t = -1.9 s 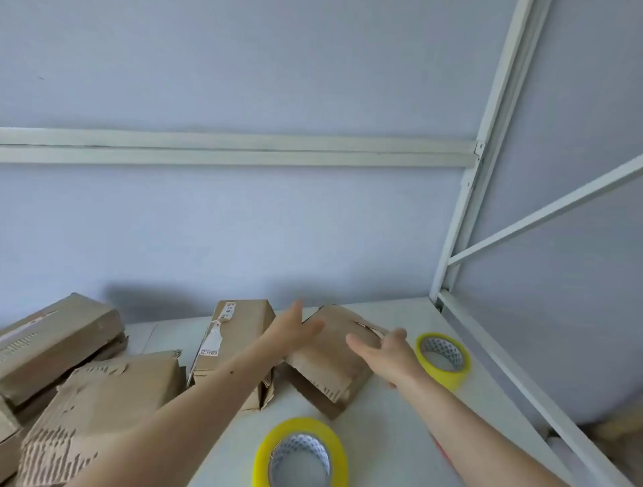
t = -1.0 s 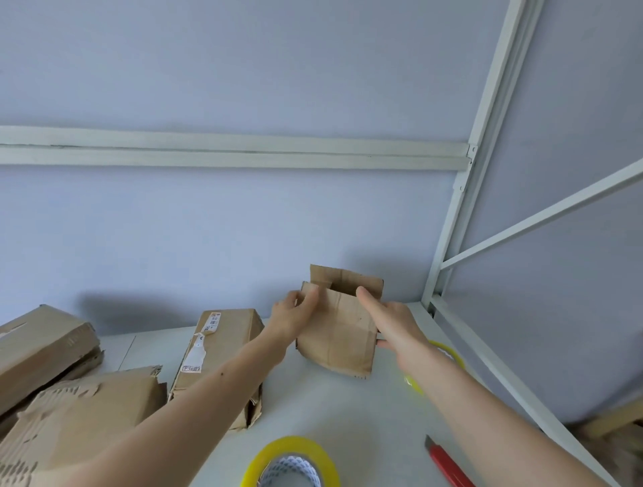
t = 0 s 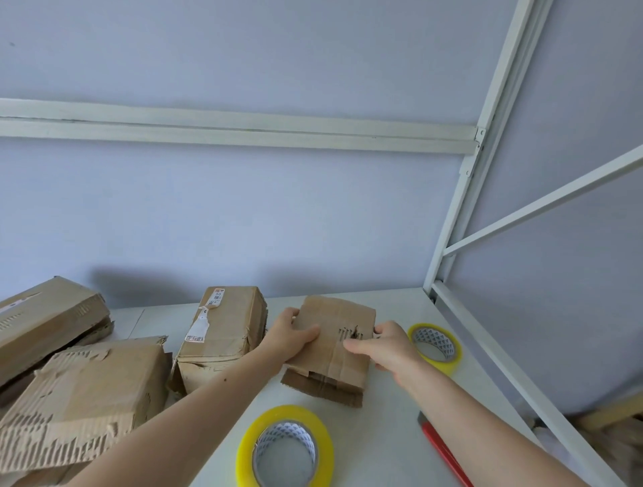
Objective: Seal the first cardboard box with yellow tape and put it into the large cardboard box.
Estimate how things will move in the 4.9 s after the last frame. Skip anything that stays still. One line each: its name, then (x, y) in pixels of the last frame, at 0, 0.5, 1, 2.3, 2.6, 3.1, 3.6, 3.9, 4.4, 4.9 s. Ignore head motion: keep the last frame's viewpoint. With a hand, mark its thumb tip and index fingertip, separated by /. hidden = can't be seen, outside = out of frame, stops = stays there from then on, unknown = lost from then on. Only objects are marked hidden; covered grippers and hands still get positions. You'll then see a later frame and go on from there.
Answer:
small brown cardboard box with open flaps: (332, 347) (343, 351) (333, 356) (357, 395) stops
yellow tape roll: (285, 452) (285, 452) (285, 452) (301, 376) (307, 352) (333, 321) (331, 328) (344, 375) (355, 453) (366, 432)
left hand: (320, 324)/(305, 313) (330, 323)/(322, 302) (311, 318)/(299, 304) (281, 323)/(308, 358) (285, 303)/(309, 327) (339, 298)/(336, 320) (333, 288)/(343, 313) (362, 304)/(346, 314) (370, 401)/(367, 401) (373, 371)/(368, 384)
right hand: (341, 342)/(360, 337) (369, 319)/(380, 337) (330, 329)/(340, 338) (322, 312)/(315, 344) (321, 302)/(317, 319) (349, 256)/(342, 285) (340, 276)/(344, 283) (348, 258)/(353, 269) (347, 284)/(360, 293) (336, 274)/(350, 281)

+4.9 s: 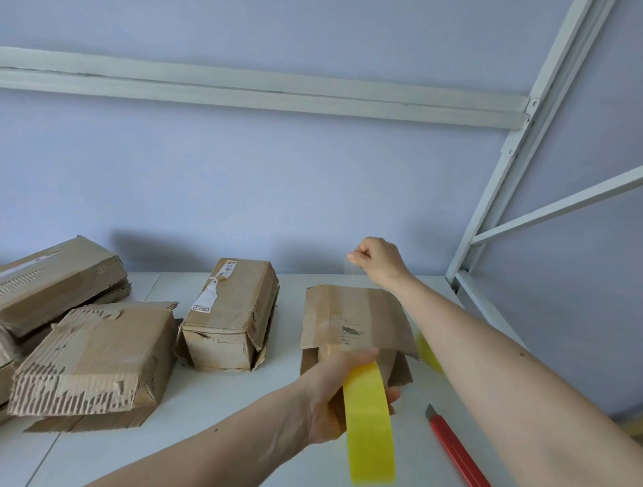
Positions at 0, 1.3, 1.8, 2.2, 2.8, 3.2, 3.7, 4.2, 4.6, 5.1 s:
small brown cardboard box with open flaps: (356, 329) (354, 330) (356, 333) (354, 337) (359, 341) (364, 347) (364, 347) (364, 347) (360, 347) (359, 345)
yellow tape roll: (369, 420) (368, 411) (354, 446) (364, 451) (366, 462) (370, 467) (369, 467) (366, 467) (368, 471) (352, 472)
red utility knife: (460, 451) (460, 451) (460, 451) (460, 451) (460, 451) (475, 474) (402, 368) (405, 398) (382, 344) (383, 355)
left hand: (381, 359)/(375, 371) (383, 357)/(381, 375) (369, 377)/(368, 401) (379, 381)/(378, 401) (396, 410)/(378, 398) (404, 431)/(375, 391) (401, 426)/(372, 394) (399, 434)/(372, 395) (398, 440)/(374, 398) (388, 438)/(373, 406)
right hand: (352, 255)/(366, 262) (328, 292)/(337, 282) (329, 296)/(343, 275) (363, 323)/(355, 309) (368, 324)/(357, 309) (427, 443)/(465, 437) (398, 367)/(401, 373) (402, 394)/(424, 402) (349, 361)/(356, 337) (343, 367)/(361, 334)

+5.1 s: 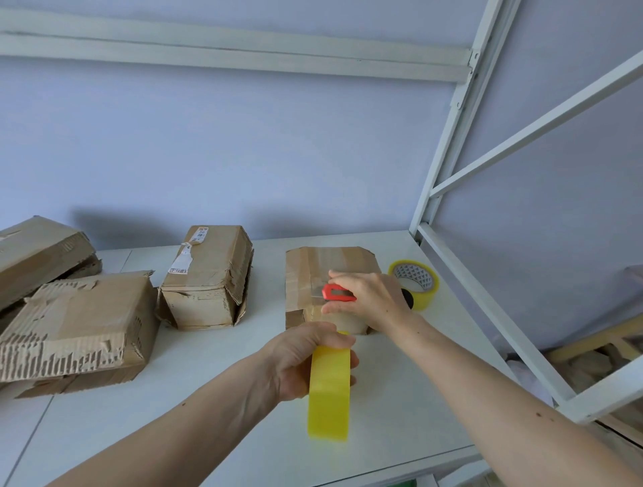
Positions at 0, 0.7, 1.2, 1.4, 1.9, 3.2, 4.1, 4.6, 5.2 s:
yellow tape roll: (330, 387) (316, 390) (297, 399) (299, 389) (289, 378) (286, 359) (316, 340) (334, 373) (336, 363)
red utility knife: (352, 294) (354, 292) (347, 290) (346, 292) (362, 278) (377, 353) stops
left hand: (357, 354)/(345, 335) (351, 359)/(343, 336) (326, 368)/(329, 342) (326, 360)/(330, 333) (318, 359)/(318, 325) (312, 337)/(309, 314) (350, 331)/(333, 292) (360, 322)/(341, 310) (363, 323)/(351, 323)
right hand: (316, 306)/(333, 281) (322, 304)/(329, 269) (319, 318)/(333, 272) (316, 307)/(333, 274) (336, 282)/(346, 272) (321, 228)/(326, 250) (308, 257)/(327, 277) (336, 218)/(355, 225) (318, 235)/(339, 239)

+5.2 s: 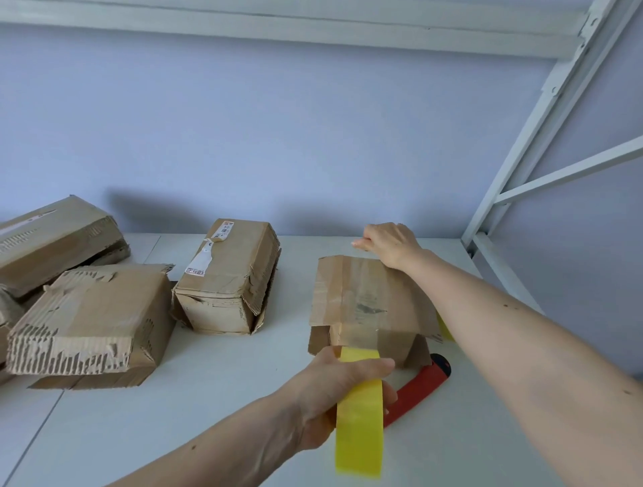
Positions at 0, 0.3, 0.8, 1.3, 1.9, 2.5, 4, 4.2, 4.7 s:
small brown cardboard box with open flaps: (372, 308) (371, 309) (368, 311) (369, 314) (362, 315) (364, 281) (356, 278) stops
yellow tape roll: (359, 412) (356, 412) (358, 410) (339, 410) (337, 410) (339, 356) (320, 342) (315, 340) (315, 335)
left hand: (398, 369)/(382, 361) (396, 369)/(369, 356) (394, 364)/(376, 355) (382, 380)/(366, 366) (374, 370)/(357, 346) (365, 305)/(360, 311) (346, 307)/(344, 313) (345, 303)/(345, 311) (342, 315)/(326, 269)
right hand: (353, 240)/(377, 246) (354, 250)/(377, 243) (342, 252)/(356, 243) (342, 280)/(351, 256) (373, 305)/(377, 285) (365, 226)/(400, 254) (366, 311)/(354, 221) (359, 306)/(345, 226) (357, 269)/(358, 214)

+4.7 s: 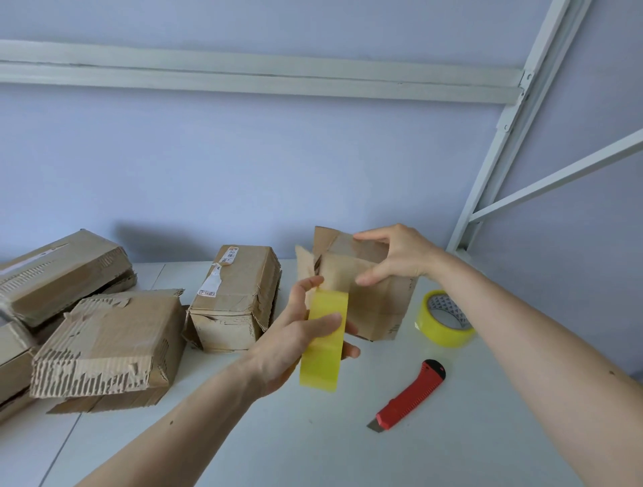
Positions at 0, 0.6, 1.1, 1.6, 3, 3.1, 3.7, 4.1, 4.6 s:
small brown cardboard box with open flaps: (359, 284) (359, 278) (367, 280) (368, 291) (356, 293) (356, 294) (352, 290) (345, 293) (354, 294)
yellow tape roll: (323, 340) (307, 382) (319, 382) (322, 390) (312, 364) (315, 371) (312, 369) (314, 369) (309, 364)
left hand: (347, 319)/(329, 283) (338, 323)/(336, 352) (348, 319)/(351, 342) (352, 321)/(355, 355) (353, 334)/(333, 340) (343, 341)/(336, 351) (341, 326)/(341, 321) (341, 317)/(340, 326) (353, 336)/(341, 338)
right hand: (355, 282)/(352, 235) (370, 257)/(359, 225) (378, 252)/(371, 249) (334, 260)/(366, 258) (366, 312)/(357, 253) (365, 314)/(355, 254) (363, 306)/(356, 249) (333, 267)/(334, 245) (360, 230)/(360, 246)

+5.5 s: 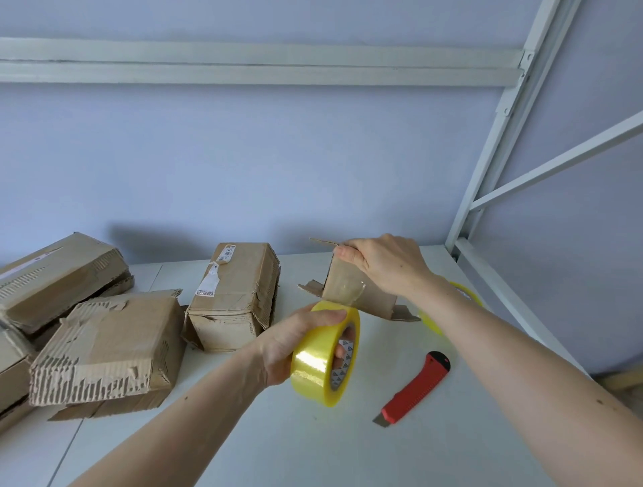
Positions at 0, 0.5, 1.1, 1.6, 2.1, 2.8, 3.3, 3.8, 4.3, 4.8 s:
small brown cardboard box with open flaps: (362, 283) (359, 289) (359, 289) (367, 288) (375, 283) (365, 271) (361, 267) (343, 274) (343, 281) (343, 281)
yellow tape roll: (325, 352) (316, 364) (322, 353) (330, 348) (326, 344) (326, 343) (325, 343) (327, 361) (332, 360) (343, 364)
red utility knife: (414, 390) (414, 390) (414, 390) (404, 401) (394, 350) (373, 298) (379, 291) (369, 278) (374, 296) (399, 327)
left hand: (347, 316)/(349, 316) (357, 313)/(347, 333) (351, 298)/(342, 321) (356, 293)/(344, 299) (345, 311)/(340, 296) (343, 306)/(343, 290) (342, 305)/(342, 289) (353, 333)/(351, 313) (353, 325)/(356, 305) (370, 335)/(345, 299)
right hand: (336, 245)/(350, 255) (338, 243)/(376, 258) (342, 237)/(368, 241) (397, 418)/(396, 386) (384, 357)/(382, 353) (374, 292)/(387, 306) (374, 284)/(391, 294) (352, 300)/(352, 253) (369, 284)/(364, 292) (362, 303)/(366, 312)

